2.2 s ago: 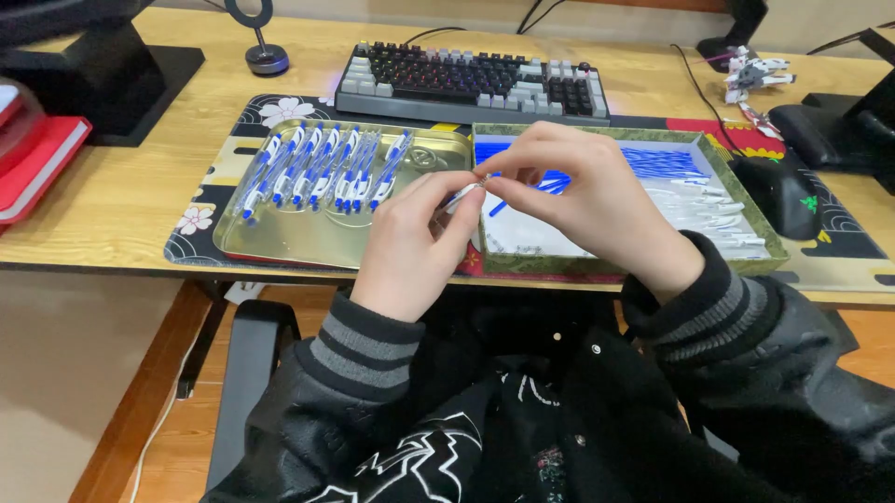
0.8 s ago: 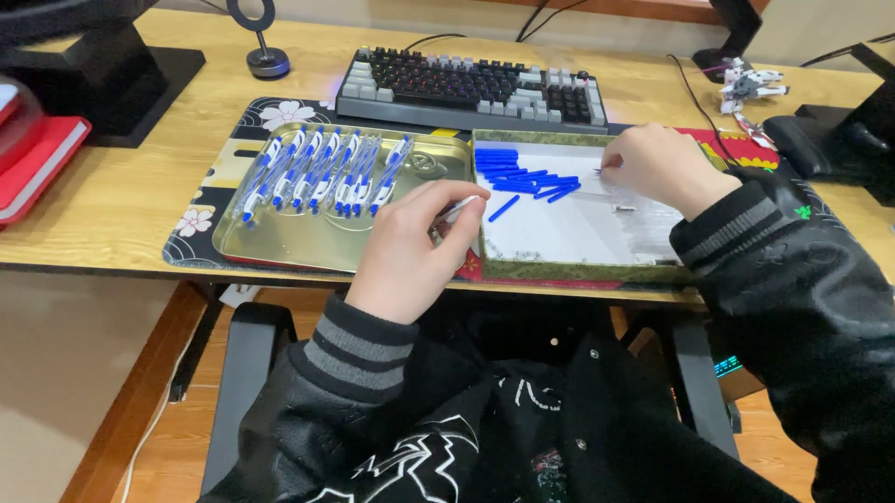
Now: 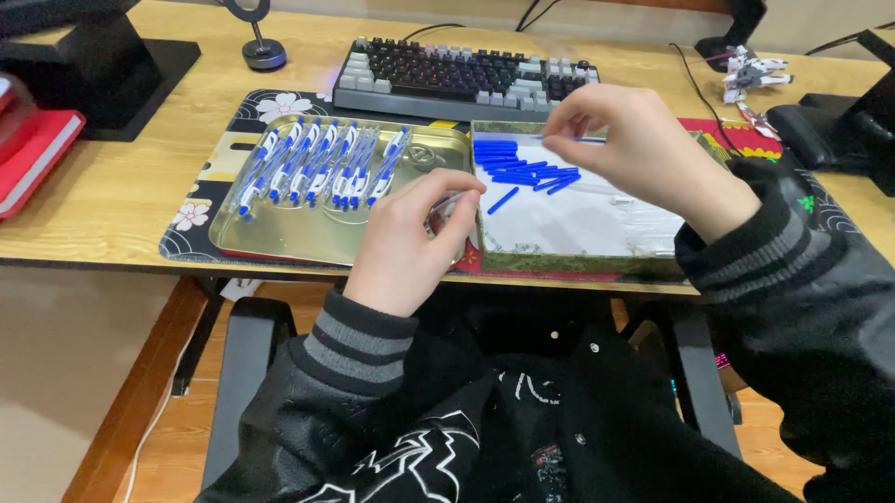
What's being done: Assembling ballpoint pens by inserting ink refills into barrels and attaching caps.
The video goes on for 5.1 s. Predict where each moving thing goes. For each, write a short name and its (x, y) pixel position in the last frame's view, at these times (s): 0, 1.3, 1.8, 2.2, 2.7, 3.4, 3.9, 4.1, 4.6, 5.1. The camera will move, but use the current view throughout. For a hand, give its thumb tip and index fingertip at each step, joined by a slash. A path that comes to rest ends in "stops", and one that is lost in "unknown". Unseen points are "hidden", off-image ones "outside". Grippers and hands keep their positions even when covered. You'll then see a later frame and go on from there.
clear pen barrel with white clip: (445, 205) (449, 218) (445, 213) (445, 212) (447, 215) (453, 219) (485, 233) stops
thin blue ink refill: (580, 138) (519, 203) (471, 203) hidden hidden hidden hidden hidden hidden hidden
blue plastic pen tube: hidden hidden hidden (522, 169) (509, 173) (560, 142) (589, 206) (565, 222) stops
left hand: (472, 197)/(481, 196) (484, 213)/(487, 213) (485, 207)/(485, 203) (476, 204)/(485, 192) (479, 209)/(486, 199) (490, 211)/(493, 206) (518, 228)/(528, 219) (526, 234)/(537, 225) (527, 237)/(532, 229) (523, 235)/(529, 225)
right hand: (548, 143)/(553, 145) (531, 174)/(527, 189) (523, 73)/(480, 132) (507, 184)/(506, 169) (517, 180)/(515, 174) (533, 141)/(506, 148) (584, 202)/(562, 203) (552, 222)/(536, 235) (562, 215)/(549, 214) (561, 218)/(544, 219)

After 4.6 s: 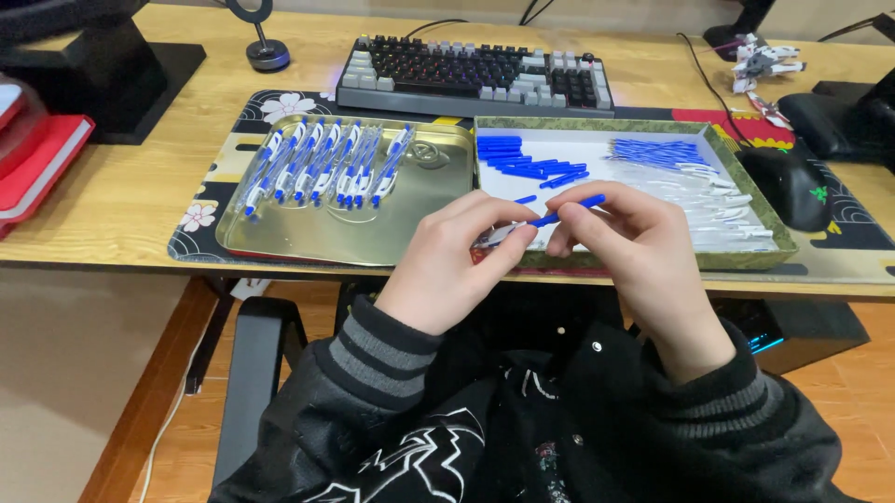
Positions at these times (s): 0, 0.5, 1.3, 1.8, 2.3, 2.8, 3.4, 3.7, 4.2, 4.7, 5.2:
clear pen barrel with white clip: (491, 238) (489, 235) (487, 235) (487, 236) (490, 238) (494, 240) (484, 236) (476, 233) stops
blue plastic pen tube: (568, 211) (563, 215) (547, 215) (543, 214) (536, 220) (527, 228) hidden hidden hidden hidden hidden
left hand: (527, 233)/(532, 226) (524, 231)/(530, 222) (519, 227)/(523, 225) (521, 231)/(527, 222) (527, 231)/(536, 221) (532, 237)/(535, 222) (524, 234)/(526, 224) (518, 223)/(523, 218) (518, 218)/(525, 214) (515, 217)/(521, 218) (511, 217)/(516, 220)
right hand: (563, 211)/(550, 210) (562, 214)/(545, 215) (571, 201)/(539, 190) (571, 206)/(554, 198) (555, 219)/(561, 218) (547, 228)/(549, 228) (550, 229)/(521, 222) (543, 242)/(516, 207) (539, 243)/(511, 202) (535, 244)/(506, 200) (529, 247)/(502, 199)

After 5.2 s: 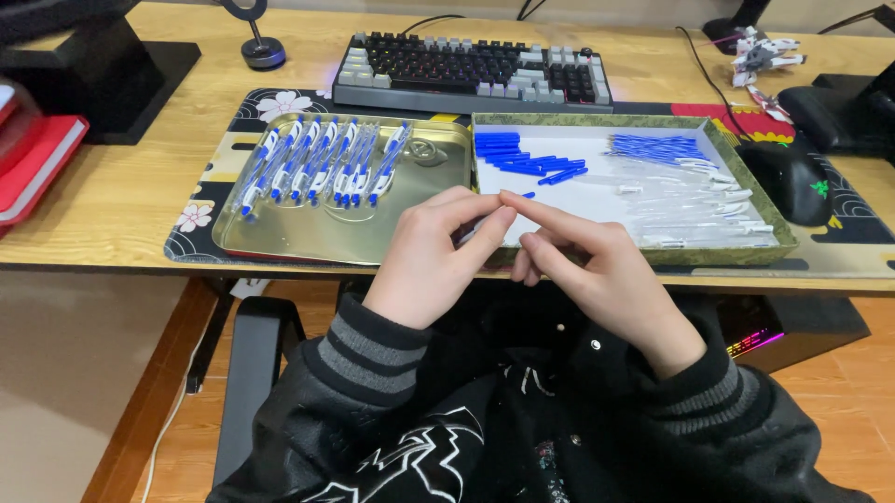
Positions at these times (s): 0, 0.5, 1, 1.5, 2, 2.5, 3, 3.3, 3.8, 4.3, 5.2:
clear pen barrel with white clip: (466, 231) (467, 230) (467, 232) (468, 231) (490, 217) (483, 195) (477, 190) (480, 188) (450, 182) (459, 172) (486, 174)
blue plastic pen tube: hidden hidden hidden hidden (515, 197) (507, 187) (499, 176) (494, 170) (482, 160) (469, 149) hidden
left hand: (508, 214)/(514, 218) (507, 216)/(514, 215) (508, 215)/(513, 219) (509, 215)/(515, 216) (511, 218)/(512, 150) (501, 192)/(524, 157) (487, 188)/(503, 172) (494, 192)/(493, 141) (459, 176)/(469, 163) (480, 178)/(464, 136) (482, 187)/(497, 157)
right hand: (526, 244)/(499, 196) (527, 245)/(500, 197) (525, 247)/(499, 195) (528, 248)/(498, 196) (538, 239)/(522, 161) (562, 225)/(542, 160) (624, 197)/(591, 190) (623, 196)/(591, 192) (597, 211)/(563, 207) (593, 213)/(556, 211) (580, 218)/(546, 216)

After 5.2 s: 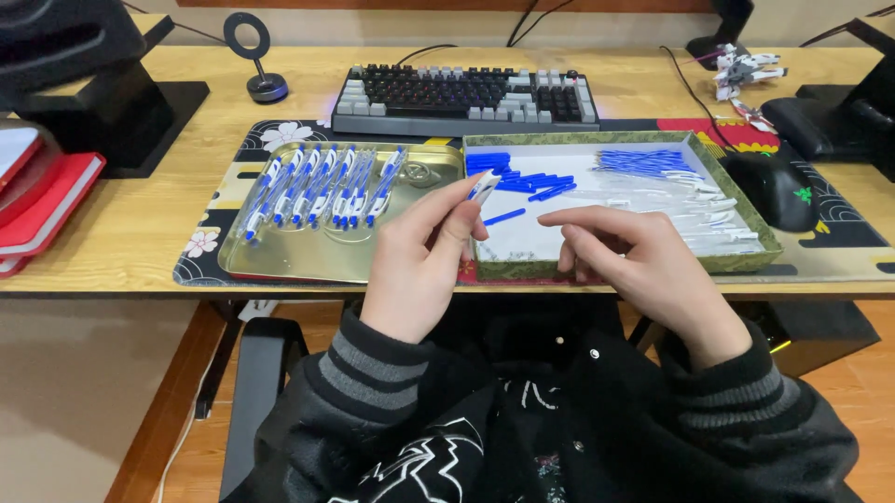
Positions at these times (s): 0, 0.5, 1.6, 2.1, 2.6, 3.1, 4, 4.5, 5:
clear pen barrel with white clip: (475, 194) (470, 212) (327, 188) hidden hidden hidden hidden hidden hidden
left hand: (471, 207)/(485, 177) (480, 211)/(507, 171) (334, 211)/(332, 199) (353, 216)/(352, 198) (382, 218)/(380, 198) (385, 231)/(381, 208) (397, 220)/(395, 224) (395, 220)/(394, 220) (391, 216)/(398, 234)
right hand: (569, 232)/(536, 231) (562, 237)/(530, 234) (566, 237)/(536, 222) (563, 240)/(534, 226) (564, 239)/(537, 225) (559, 240)/(533, 226) (574, 234)/(547, 221) (776, 179)/(748, 172) (794, 153)/(807, 138)

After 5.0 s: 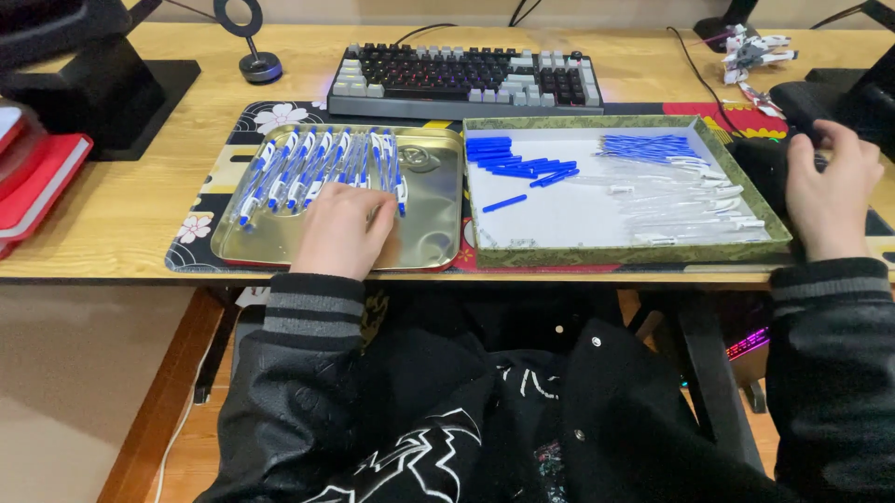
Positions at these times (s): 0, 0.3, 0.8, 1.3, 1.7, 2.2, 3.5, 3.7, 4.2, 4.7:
black computer mouse: (772, 173) (769, 161) (803, 139) (777, 178) stops
clear pen barrel with white clip: hidden hidden hidden hidden hidden (671, 182) (485, 190) (478, 188) (443, 229) (454, 222)
left hand: (389, 203)/(396, 222) (394, 204)/(400, 203) (392, 204)/(396, 203) (396, 195)/(401, 192) (394, 196)/(399, 195) (395, 195)/(400, 193) (456, 194)/(462, 182) (448, 191)/(452, 176) (443, 182)/(458, 191) (466, 200)/(480, 207)
right hand: (803, 140)/(817, 125) (750, 175)/(776, 129) (789, 138)/(814, 114) (645, 198)/(644, 186) (651, 187)/(651, 184) (653, 182)/(650, 181) (737, 142)/(744, 160) (732, 148)/(751, 180) (660, 138)/(657, 131) (517, 222)/(504, 221)

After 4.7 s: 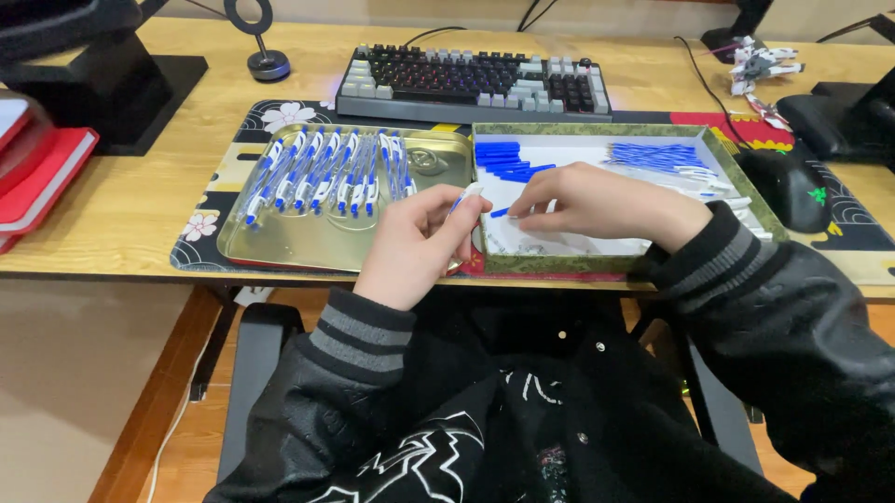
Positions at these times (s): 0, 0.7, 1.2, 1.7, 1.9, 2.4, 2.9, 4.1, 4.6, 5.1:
clear pen barrel with white clip: (463, 224) (461, 219) (462, 219) (464, 221) (465, 222) (478, 227) (475, 232) (450, 244) hidden hidden
small metal spring: hidden hidden hidden hidden (529, 246) (513, 172) (490, 198) (485, 181) hidden hidden
left hand: (476, 202)/(489, 209) (474, 196)/(488, 200) (477, 198)/(490, 204) (478, 199)/(491, 205) (479, 201)/(492, 207) (487, 212)/(508, 192) (501, 209)/(518, 215) (463, 181)/(488, 183) (70, 15)/(165, 46) (235, 53)/(266, 56)
right hand: (524, 226)/(510, 224) (496, 246)/(494, 237) (496, 243)/(496, 239) (520, 247)/(525, 244) (525, 245)/(532, 245) (503, 154)/(500, 157) (490, 173)/(486, 179) (497, 180)/(489, 172) (697, 121)/(681, 124) (696, 133)/(678, 145)

